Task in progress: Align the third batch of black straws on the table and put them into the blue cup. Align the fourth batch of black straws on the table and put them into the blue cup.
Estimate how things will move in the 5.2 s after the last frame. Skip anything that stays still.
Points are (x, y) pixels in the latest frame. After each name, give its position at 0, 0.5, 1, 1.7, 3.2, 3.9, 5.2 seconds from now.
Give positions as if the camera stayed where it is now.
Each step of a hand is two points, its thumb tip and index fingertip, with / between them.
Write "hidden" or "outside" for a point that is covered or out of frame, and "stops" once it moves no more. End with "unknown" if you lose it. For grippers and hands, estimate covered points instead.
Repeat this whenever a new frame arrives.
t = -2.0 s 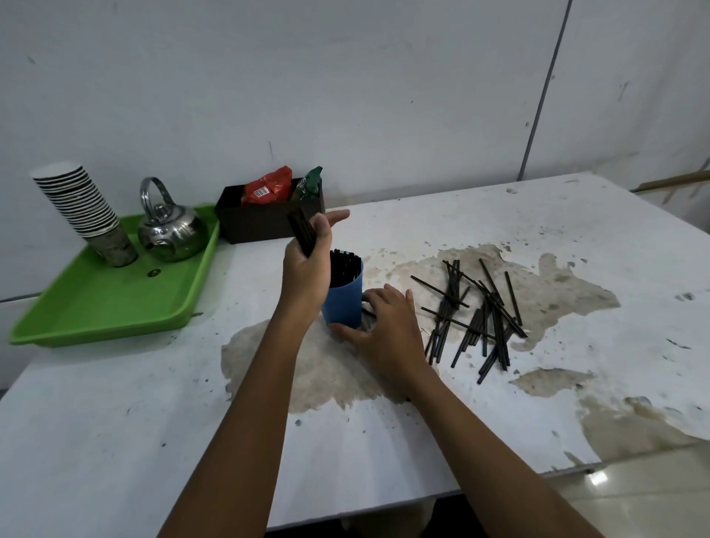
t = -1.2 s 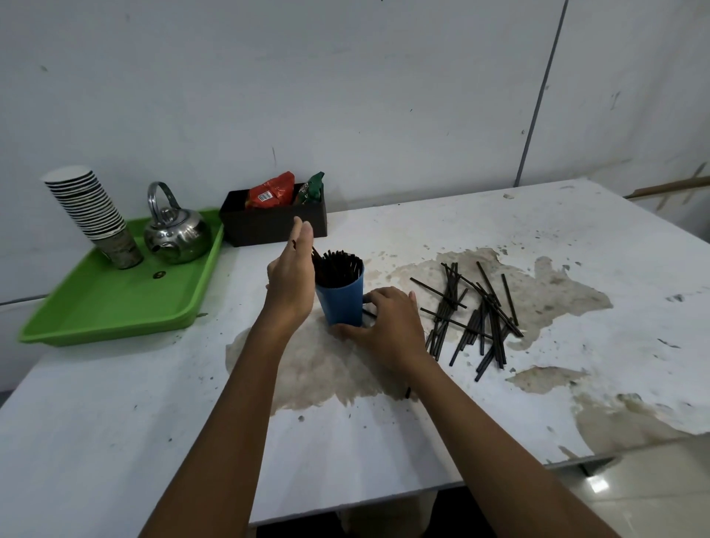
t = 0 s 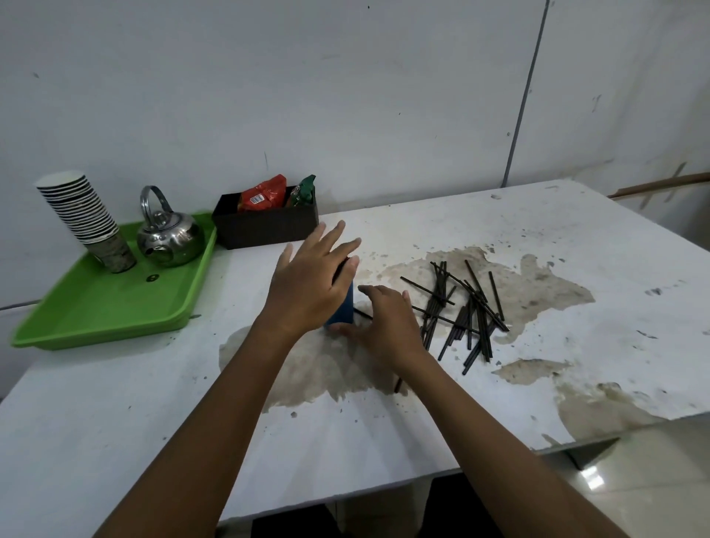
bunch of black straws: (434, 304) (434, 304) (434, 304) (436, 311) (425, 313) (412, 316) (422, 272)
bunch of black straws: (478, 315) (478, 315) (475, 323) (474, 327) (463, 330) stops
left hand: (353, 257)/(358, 236) (420, 303)/(424, 279) (416, 325)/(400, 302) (446, 305)/(403, 295) (448, 309)/(415, 308) (416, 309)/(404, 316) (422, 284)/(438, 275)
right hand: (329, 321)/(359, 284) (464, 305)/(463, 290) (472, 310)/(469, 300) (491, 328)/(467, 307) (498, 323)/(469, 306) (499, 319)/(472, 306) (446, 205)/(426, 210)

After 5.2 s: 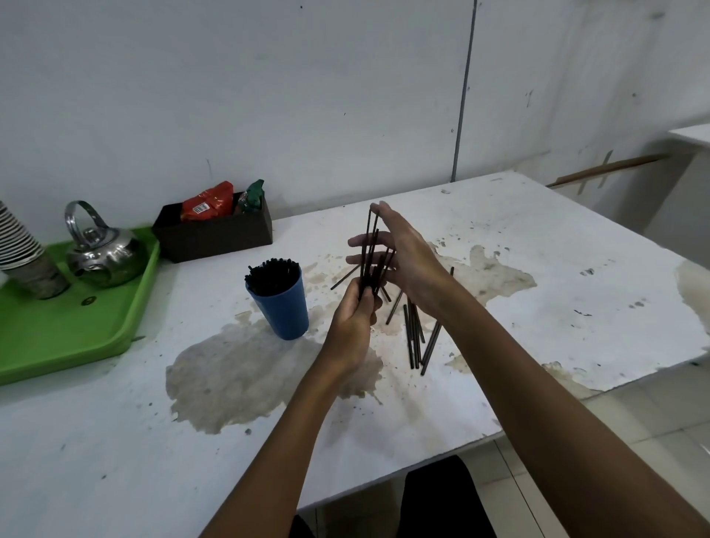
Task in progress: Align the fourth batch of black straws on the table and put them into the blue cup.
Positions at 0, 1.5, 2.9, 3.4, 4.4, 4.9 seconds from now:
bunch of black straws: (369, 272) (349, 298) (302, 301) (225, 223) (279, 235) (271, 261)
left hand: (370, 284)/(384, 274) (357, 295)/(349, 270) (319, 271)/(338, 270) (214, 177)/(251, 174) (287, 211)/(313, 217) (292, 252)/(274, 237)
right hand: (383, 204)/(366, 210) (337, 257)/(317, 265) (335, 309)/(334, 292) (273, 332)/(303, 297) (273, 330)/(300, 306) (275, 329)/(301, 305)

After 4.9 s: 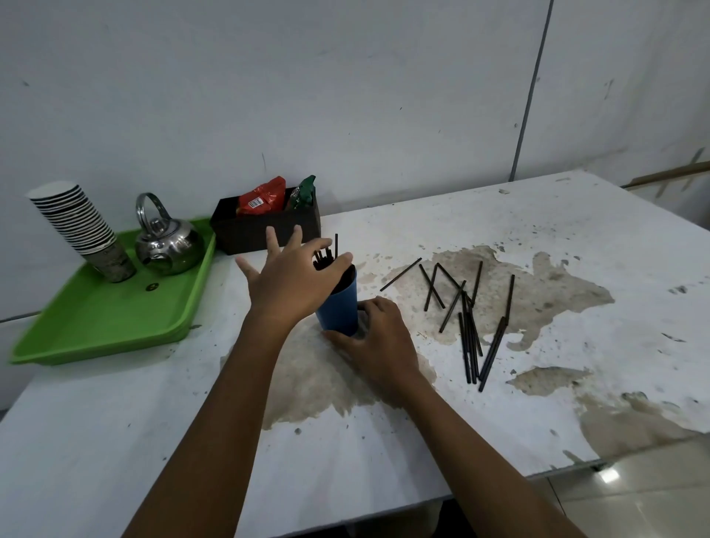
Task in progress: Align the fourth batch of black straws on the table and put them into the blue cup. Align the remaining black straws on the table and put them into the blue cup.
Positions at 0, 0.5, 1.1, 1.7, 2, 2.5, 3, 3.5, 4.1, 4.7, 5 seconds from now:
bunch of black straws: (326, 261) (342, 264) hidden hidden hidden hidden hidden hidden hidden hidden hidden
bunch of black straws: (470, 329) (470, 329) (470, 329) (470, 329) (470, 329) (474, 334) (474, 332) (459, 324) (454, 312) stops
left hand: (350, 253)/(329, 235) (334, 240)/(338, 217) (350, 267)/(348, 235) (447, 301)/(452, 263) (461, 300)/(444, 267) (442, 303)/(435, 287) (503, 349)/(439, 298) (473, 325)/(445, 288) (466, 309)/(434, 289) (447, 328)/(432, 310) (447, 312)/(435, 311)
right hand: (327, 330)/(353, 306) (327, 330)/(352, 305) (324, 331)/(348, 315) (501, 307)/(491, 287) (506, 310)/(502, 292) (489, 320)/(475, 317) (540, 337)/(521, 295) (492, 324)/(487, 301) (488, 311)/(470, 296) (486, 320)/(472, 300) (467, 317)/(456, 307)

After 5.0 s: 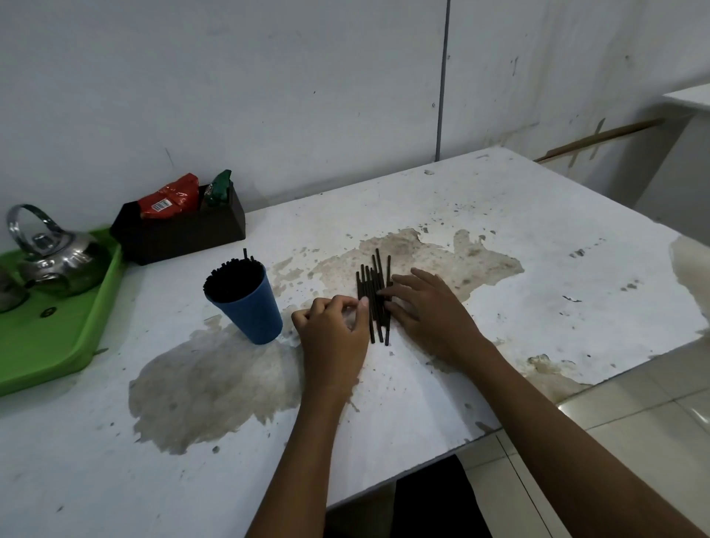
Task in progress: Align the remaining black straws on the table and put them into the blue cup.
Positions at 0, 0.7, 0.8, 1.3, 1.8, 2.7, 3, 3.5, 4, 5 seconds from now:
bunch of black straws: (374, 297) (374, 297) (374, 295) (372, 296) (373, 293) (370, 289) (371, 290) (342, 266) (332, 277) (330, 278)
left hand: (366, 301)/(358, 301) (394, 297)/(365, 287) (395, 299)/(366, 284) (380, 311)/(362, 294) (384, 294)/(358, 281) (376, 291)/(357, 287) (373, 290)/(358, 289) (341, 265)/(349, 262) (362, 266)/(345, 292) (339, 261)/(356, 268)
right hand: (388, 303)/(380, 294) (406, 279)/(404, 262) (402, 288)/(398, 261) (410, 283)/(389, 259) (424, 290)/(413, 250) (426, 281)/(420, 248) (431, 281)/(421, 251) (429, 277)/(418, 253) (421, 278)/(407, 261) (371, 261)/(331, 256)

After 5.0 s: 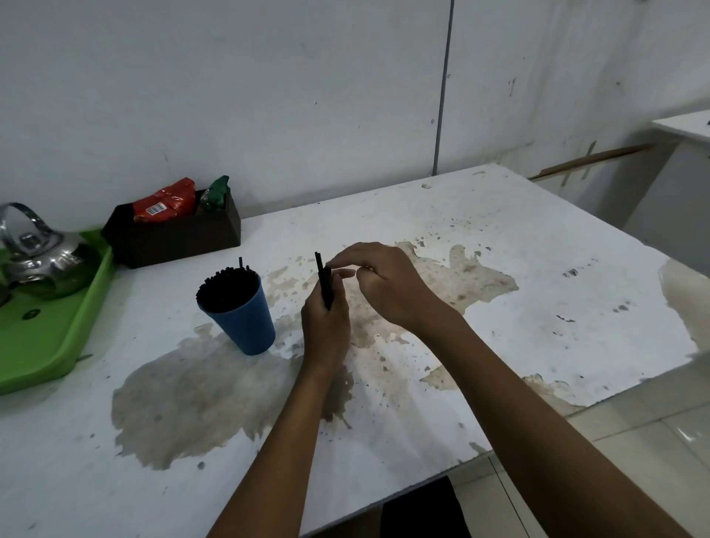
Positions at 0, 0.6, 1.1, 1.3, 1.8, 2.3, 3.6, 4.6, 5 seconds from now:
bunch of black straws: (326, 291) (328, 300) (337, 300) (319, 296) (146, 235) (188, 261) (231, 274) hidden hidden
left hand: (336, 273)/(353, 281) (340, 273)/(351, 286) (346, 271)/(363, 290) (327, 265)/(353, 271) (133, 187)/(191, 192) (185, 225)/(223, 206) (214, 256)/(220, 222) (191, 279)/(196, 248) (201, 282)/(206, 252)
right hand: (369, 276)/(328, 268) (362, 274)/(323, 266) (376, 283)/(334, 265) (371, 275)/(343, 246) (233, 354)/(273, 299) (234, 343)/(262, 316) (237, 327)/(266, 260) (234, 286)/(228, 251) (227, 283)/(222, 259)

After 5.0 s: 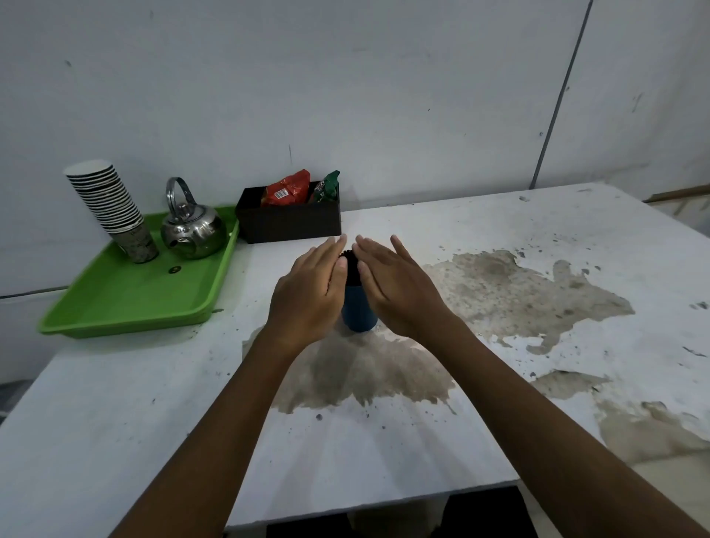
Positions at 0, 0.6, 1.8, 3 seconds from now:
blue cup: (357, 303) (357, 303) (343, 286) (254, 235)
left hand: (342, 258)/(341, 233) (352, 259)/(350, 231) (373, 292)/(323, 265) (274, 239)/(234, 228)
right hand: (363, 262)/(354, 242) (366, 263)/(358, 238) (373, 316)/(369, 317) (341, 301)/(342, 282)

